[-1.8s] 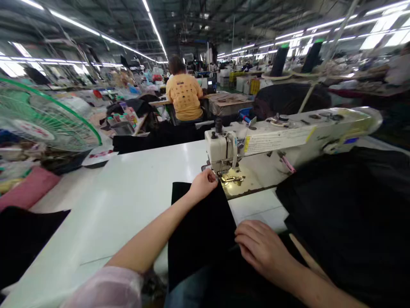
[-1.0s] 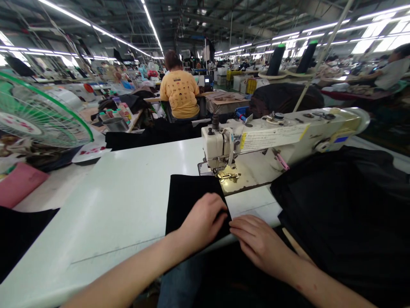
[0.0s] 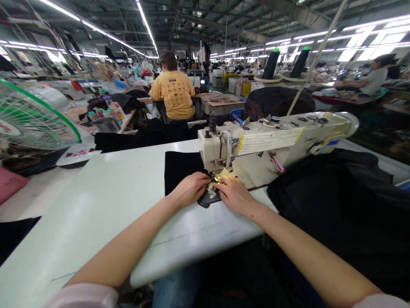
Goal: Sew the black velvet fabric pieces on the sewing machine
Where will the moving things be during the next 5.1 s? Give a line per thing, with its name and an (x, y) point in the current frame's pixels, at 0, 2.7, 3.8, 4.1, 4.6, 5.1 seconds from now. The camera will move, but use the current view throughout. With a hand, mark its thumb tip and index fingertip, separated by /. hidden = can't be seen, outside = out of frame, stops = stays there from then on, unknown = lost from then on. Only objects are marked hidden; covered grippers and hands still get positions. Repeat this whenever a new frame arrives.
black velvet fabric piece: (183, 169) (154, 168) stops
black velvet fabric piece: hidden (204, 247) (218, 234) (225, 235) (222, 228) (223, 223)
left hand: (207, 186)/(214, 185) (157, 287)/(160, 297) (175, 216)/(177, 212) (177, 212)/(180, 210) (175, 208)/(173, 207) (176, 201)/(169, 205)
right hand: (221, 190)/(214, 188) (246, 268)/(236, 266) (257, 202)/(252, 195) (263, 205)/(263, 198) (267, 201)/(266, 197) (266, 201)/(265, 196)

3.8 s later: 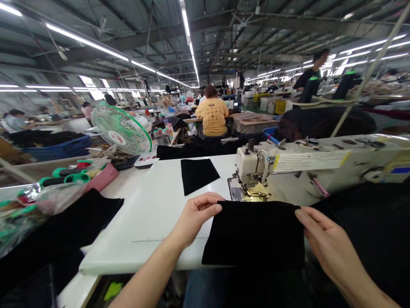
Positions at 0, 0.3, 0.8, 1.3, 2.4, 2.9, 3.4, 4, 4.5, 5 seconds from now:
black velvet fabric piece: (255, 233) (260, 237) (255, 228) (261, 221) (230, 235) (232, 224) (232, 223) (228, 192) (223, 175) (213, 175)
left hand: (223, 206)/(223, 205) (222, 206)/(224, 206) (224, 200)/(221, 200) (223, 196)/(217, 198) (236, 187)/(238, 186) (242, 190)/(241, 189) (241, 193)/(242, 189) (249, 222)/(255, 221) (242, 195)/(247, 195) (227, 188)/(225, 176)
right hand: (294, 214)/(289, 209) (300, 218)/(301, 213) (305, 214)/(304, 212) (304, 213)/(303, 210) (266, 263)/(262, 265) (271, 250)/(266, 253) (272, 252)/(260, 248) (260, 224)/(250, 219) (253, 202)/(247, 197) (377, 245)/(378, 241)

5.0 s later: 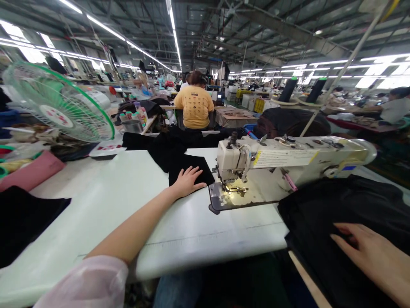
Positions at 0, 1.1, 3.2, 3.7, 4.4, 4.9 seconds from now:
black velvet fabric piece: hidden (309, 260) hidden (217, 251) (225, 228) (228, 226)
left hand: (205, 185)/(204, 172) (291, 223)/(305, 223) unknown
right hand: (329, 233)/(329, 229) (334, 268)/(294, 243) unknown

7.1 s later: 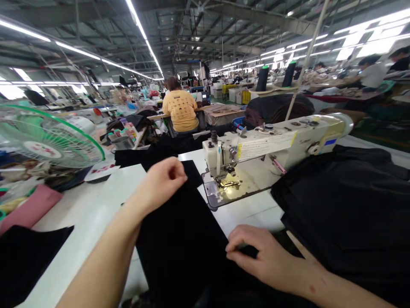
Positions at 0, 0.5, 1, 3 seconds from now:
black velvet fabric piece: (181, 240) (204, 233) (204, 222) (164, 173)
left hand: (186, 182)/(182, 182) (212, 190)/(211, 189) (216, 184)/(214, 182) (180, 176)/(175, 172)
right hand: (231, 253)/(230, 258) (247, 238)/(241, 245) (241, 236)/(235, 240) (323, 224)/(330, 230)

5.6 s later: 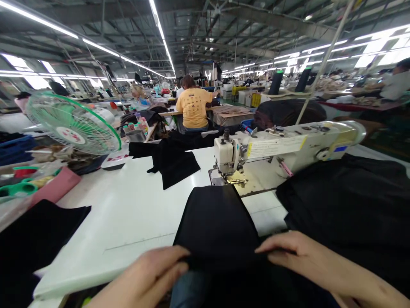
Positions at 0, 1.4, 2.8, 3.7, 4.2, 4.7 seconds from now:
black velvet fabric piece: (217, 231) (229, 210) (231, 201) (206, 225) (212, 225) (209, 216)
left hand: (189, 248)/(192, 253) (196, 188)/(194, 186) (195, 186)/(183, 190) (209, 177)/(212, 177) (219, 183)/(219, 182) (221, 179)/(222, 175)
right hand: (265, 253)/(256, 256) (263, 190)/(262, 186) (262, 182)/(263, 185) (241, 228)/(245, 229) (252, 232)/(246, 236) (248, 229)/(241, 231)

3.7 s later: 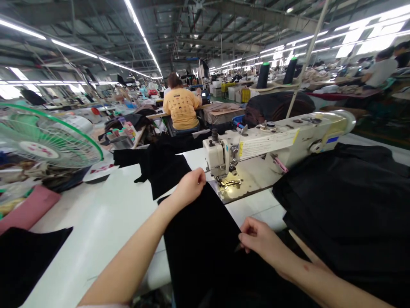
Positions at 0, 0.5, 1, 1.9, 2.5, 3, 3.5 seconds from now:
black velvet fabric piece: (200, 240) (208, 236) (204, 226) (196, 185) (191, 176) (187, 216) (185, 223)
left hand: (201, 183)/(203, 184) (213, 187)/(212, 186) (215, 182)/(215, 178) (219, 202)/(225, 201) (210, 184)/(209, 175) (211, 207)/(211, 193) (209, 205)/(209, 193)
right hand: (239, 238)/(244, 237) (251, 239)/(244, 244) (247, 236)/(239, 240) (231, 200)/(224, 200) (233, 206)/(225, 201) (225, 218)/(215, 212) (215, 215)/(211, 218)

